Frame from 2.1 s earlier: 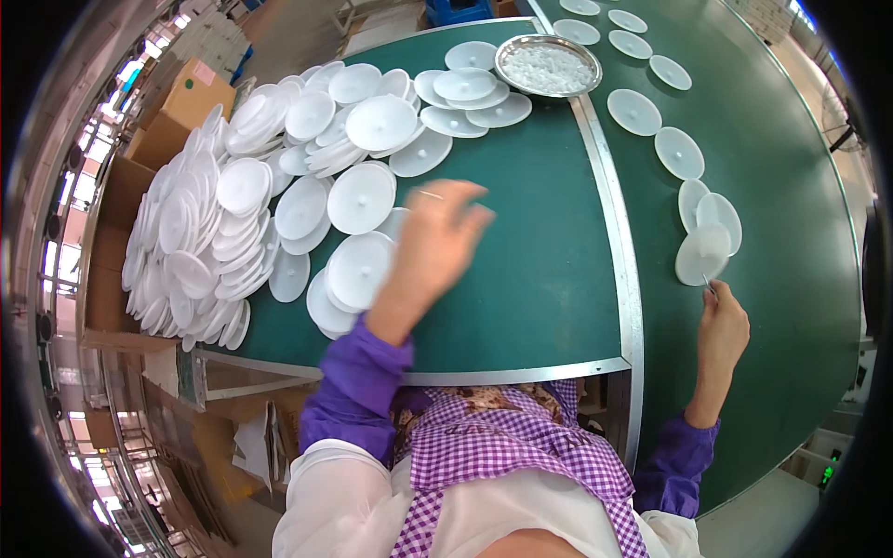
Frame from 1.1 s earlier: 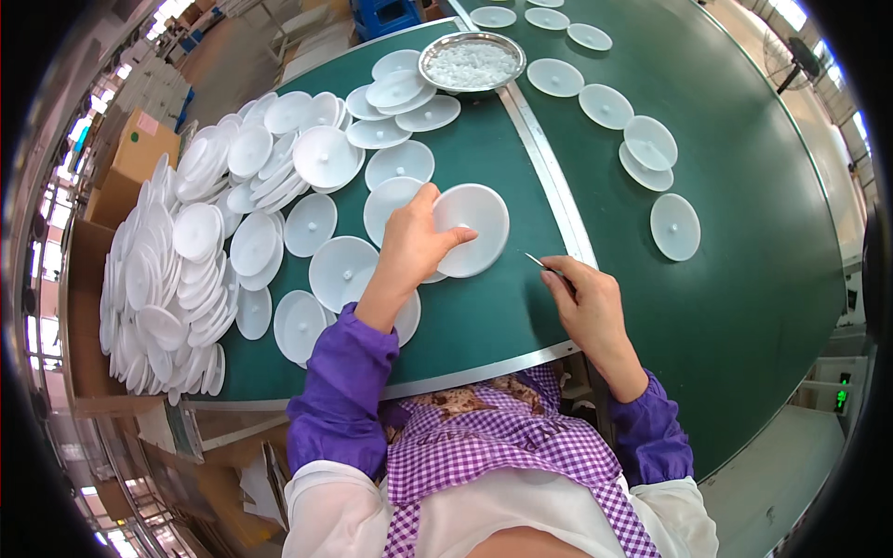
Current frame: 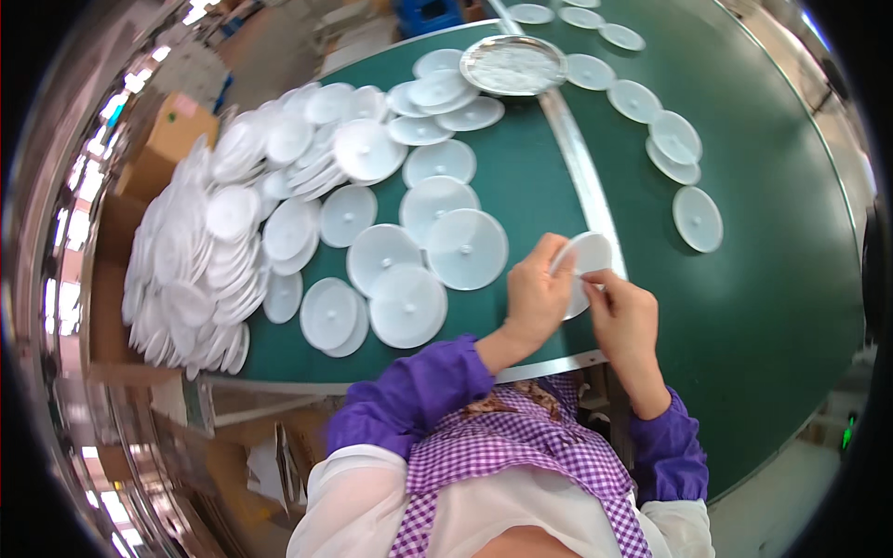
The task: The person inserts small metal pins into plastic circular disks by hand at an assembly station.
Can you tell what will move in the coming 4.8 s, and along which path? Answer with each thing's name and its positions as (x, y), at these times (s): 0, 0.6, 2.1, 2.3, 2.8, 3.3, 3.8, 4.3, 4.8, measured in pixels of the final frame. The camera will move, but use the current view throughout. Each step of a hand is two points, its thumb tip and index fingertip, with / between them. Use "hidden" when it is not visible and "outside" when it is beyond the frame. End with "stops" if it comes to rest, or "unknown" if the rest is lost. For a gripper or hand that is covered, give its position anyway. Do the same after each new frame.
thin metal tool: hidden (628, 256) (693, 254) (628, 252) (536, 266) (610, 254) (665, 244) (525, 250) (525, 263)
white plastic disk: (583, 268) (614, 102) stops
white plastic disk: (466, 248) (477, 250) (685, 231) (716, 206) stops
white plastic disk: (437, 206) (437, 206) hidden (443, 231) (534, 253) (597, 268) (654, 173) stops
white plastic disk: (382, 258) (382, 258) (382, 258) (382, 258) (382, 258) (382, 258) (413, 239) (521, 229) (589, 258)
left hand: (577, 255)/(573, 251) (479, 239)/(461, 214) (485, 223)/(472, 197) (424, 225)/(408, 215) (505, 220)/(503, 221) (573, 275)/(574, 249) (412, 227)/(411, 208) (491, 206)/(490, 202) (568, 268)/(565, 240)
right hand: (589, 289)/(592, 286) (637, 268)/(636, 254) (687, 262)/(687, 250) (639, 266)/(640, 253) (545, 280)/(544, 268) (599, 287)/(601, 281) (667, 252)/(666, 238) (541, 273)/(536, 250) (600, 281)/(596, 266)

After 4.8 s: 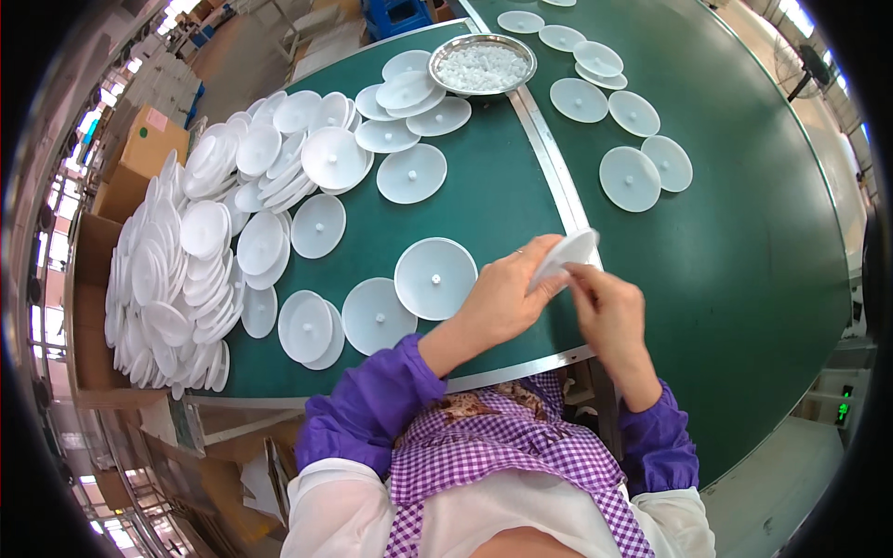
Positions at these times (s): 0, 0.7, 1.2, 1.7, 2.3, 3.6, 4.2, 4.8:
thin metal tool: (501, 265) (503, 282) (552, 275) (592, 269) (487, 298) (496, 274) (505, 277) (627, 242)
white plastic disk: (565, 258) (561, 103) stops
white plastic disk: (435, 278) (492, 270) (539, 283) (619, 145) stops
white plastic disk: (377, 315) (377, 315) (377, 315) (400, 316) (491, 289) (553, 157) stops
white plastic disk: (304, 326) (304, 326) (304, 326) (304, 326) (304, 326) (448, 254) (474, 263) (585, 226)
left hand: (546, 268)/(541, 240) (471, 245)/(470, 244) (523, 272)/(522, 260) (401, 298)/(395, 277) (479, 266)/(475, 265) (439, 247)/(441, 243) (489, 262)/(491, 248) (454, 212)/(429, 201)
right hand: (579, 280)/(575, 265) (520, 299)/(516, 284) (539, 299)/(540, 294) (588, 277)/(588, 264) (499, 311)/(498, 300) (509, 291)/(507, 275) (513, 290)/(514, 284) (630, 247)/(629, 240)

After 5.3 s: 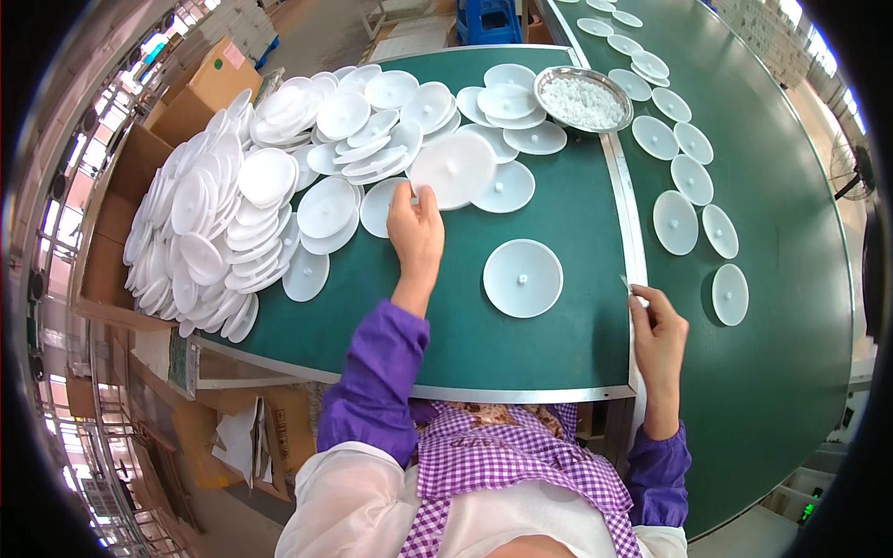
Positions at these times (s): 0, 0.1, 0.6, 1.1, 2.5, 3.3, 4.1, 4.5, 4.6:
thin metal tool: (628, 286) (602, 288) (553, 280) (596, 303) (551, 273) (696, 288) (542, 282) (553, 285) (578, 285)
white plastic disk: (453, 170) (472, 205) (543, 267) (599, 291) (657, 169) stops
white plastic disk: hidden (436, 161) (436, 161) (436, 161) (547, 256) (681, 260) (737, 254) stops
white plastic disk: (380, 206) (380, 206) (380, 206) (380, 206) (380, 206) (380, 206) (528, 267) (551, 278) (568, 283)
left hand: (431, 186)/(425, 199) (444, 209)/(441, 222) (505, 254)/(511, 243) (588, 287)/(585, 262) (511, 246)/(518, 238) (454, 228)/(452, 233) (504, 269)/(507, 250) (533, 285)/(532, 262) (557, 291)/(552, 263)
right hand: (635, 300)/(637, 288) (610, 303)/(611, 291) (564, 298)/(565, 283) (605, 309)/(608, 305) (559, 291)/(560, 276) (693, 291)/(695, 287) (552, 299)/(553, 285) (558, 298)/(561, 298) (588, 300)/(590, 296)

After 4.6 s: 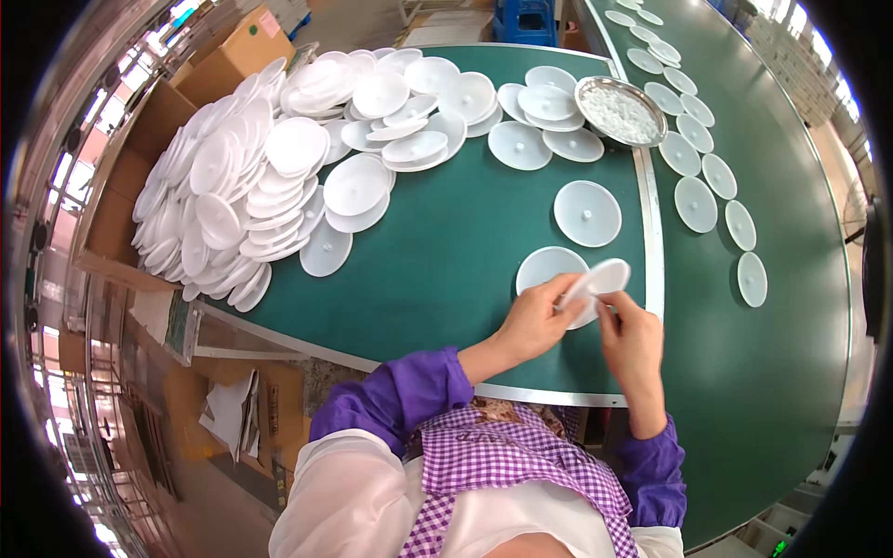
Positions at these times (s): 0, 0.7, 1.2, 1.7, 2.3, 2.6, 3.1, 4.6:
thin metal tool: (601, 292) (692, 306) (661, 295) (646, 289) (632, 285) (621, 288) (615, 285) (627, 319)
white plastic disk: (594, 289) (714, 212) (714, 212) (714, 212) (714, 212) (714, 212) (714, 212) hidden
white plastic disk: hidden (467, 172) (584, 286) stops
stack of white plastic disks: (467, 98) (467, 98) (468, 95) (467, 100) (547, 176) stops
white plastic disk: hidden hidden (412, 109) (412, 109) (412, 109) (413, 110) (508, 166) (465, 203)
white plastic disk: hidden hidden hidden hidden hidden hidden (371, 135) (461, 149)
left hand: (579, 296)/(577, 268) (460, 186)/(464, 188) (491, 144)/(478, 112) (479, 132)/(481, 112) (468, 170)/(478, 133) (420, 141)/(422, 125) (504, 211)/(511, 183) (447, 156)/(431, 163)
right hand: (608, 308)/(610, 305) (696, 313)/(697, 312) (667, 304)/(668, 300) (651, 301)/(653, 296) (635, 293)/(637, 288) (623, 296)/(625, 288) (619, 296)/(623, 290) (624, 328)/(628, 316)

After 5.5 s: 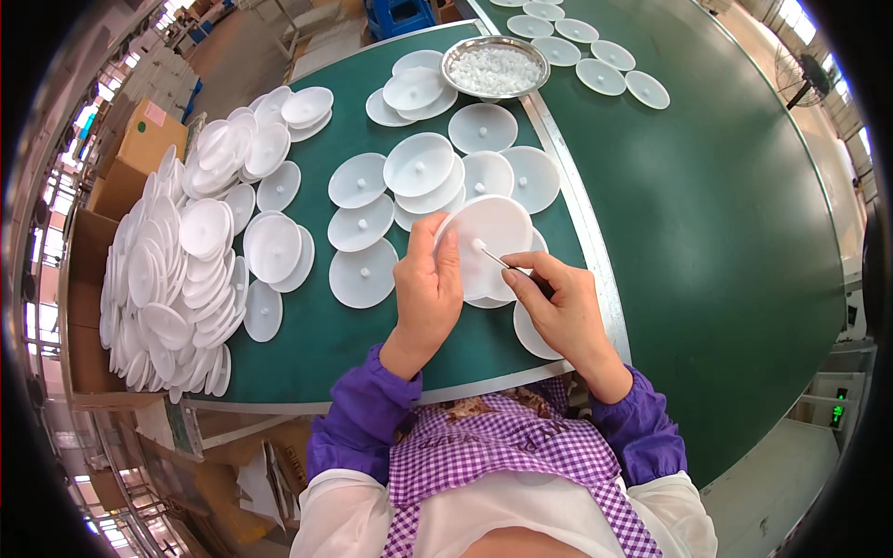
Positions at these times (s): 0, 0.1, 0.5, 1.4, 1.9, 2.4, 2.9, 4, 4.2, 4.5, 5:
thin metal tool: (501, 261) (503, 263) (514, 269) (536, 282) (544, 281) (637, 240) (614, 271) (644, 260) (604, 264) (534, 285) (532, 294)
white plastic disk: (534, 332) (534, 332) (534, 332) (534, 332) (534, 332) (563, 326) (569, 276) (645, 245) (636, 211) stops
white plastic disk: (483, 247) (488, 249) (585, 283) (676, 192) stops
white plastic disk: hidden hidden (505, 258) (522, 265) (552, 270) (636, 227) (612, 164) stops
white plastic disk: (474, 266) (474, 266) (474, 266) (474, 266) (474, 266) (474, 266) (474, 266) (474, 266) (481, 265) (517, 278) (528, 282)
left hand: (452, 233)/(452, 217) (463, 240)/(462, 223) (572, 294)/(570, 270) (492, 243)/(490, 242) (523, 267)/(531, 247) (556, 314)/(567, 274) (550, 253)/(548, 243) (507, 261)/(492, 239) (463, 264)/(442, 246) (493, 257)/(487, 249) (500, 263)/(500, 255)
right hand: (510, 277)/(509, 261) (511, 279)/(511, 266) (586, 306)/(586, 299) (547, 300)/(544, 285) (554, 300)/(555, 290) (639, 256)/(643, 241) (613, 282)/(614, 266) (644, 270)/(646, 262) (607, 273)/(609, 262) (544, 302)/(543, 290) (539, 306)/(538, 297)

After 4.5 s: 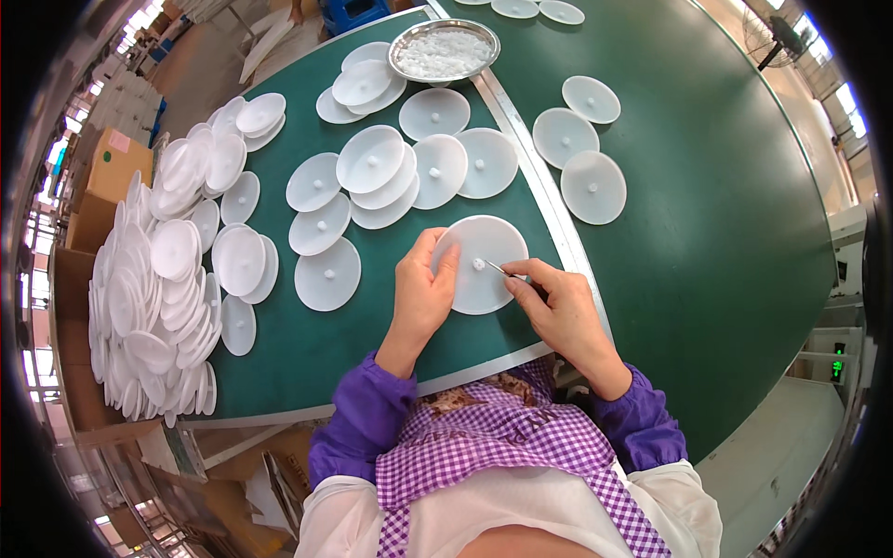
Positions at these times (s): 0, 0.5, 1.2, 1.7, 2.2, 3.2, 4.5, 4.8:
thin metal tool: (500, 269) (498, 279) (619, 225) (516, 248) (519, 253) (598, 225) (567, 242) (581, 234)
white plastic disk: (487, 163) (487, 163) (487, 163) (487, 163) (487, 163) (489, 158) (572, 225) (600, 228)
white plastic disk: (480, 264) (486, 268) (611, 104) stops
white plastic disk: (438, 172) (438, 172) (438, 169) (502, 235) (505, 240) (607, 153) stops
left hand: (455, 244)/(448, 237) (460, 249)/(461, 242) (447, 180)/(479, 191) (475, 244)/(481, 228) (477, 244)/(487, 229) (479, 181)/(445, 144) (558, 219)/(558, 210) (575, 211)/(564, 200)
right hand: (512, 285)/(510, 273) (506, 291)/(505, 281) (624, 239)/(627, 235) (525, 265)/(523, 251) (530, 269)/(530, 259) (603, 239)/(607, 223) (571, 250)/(577, 256) (609, 242)/(612, 241)

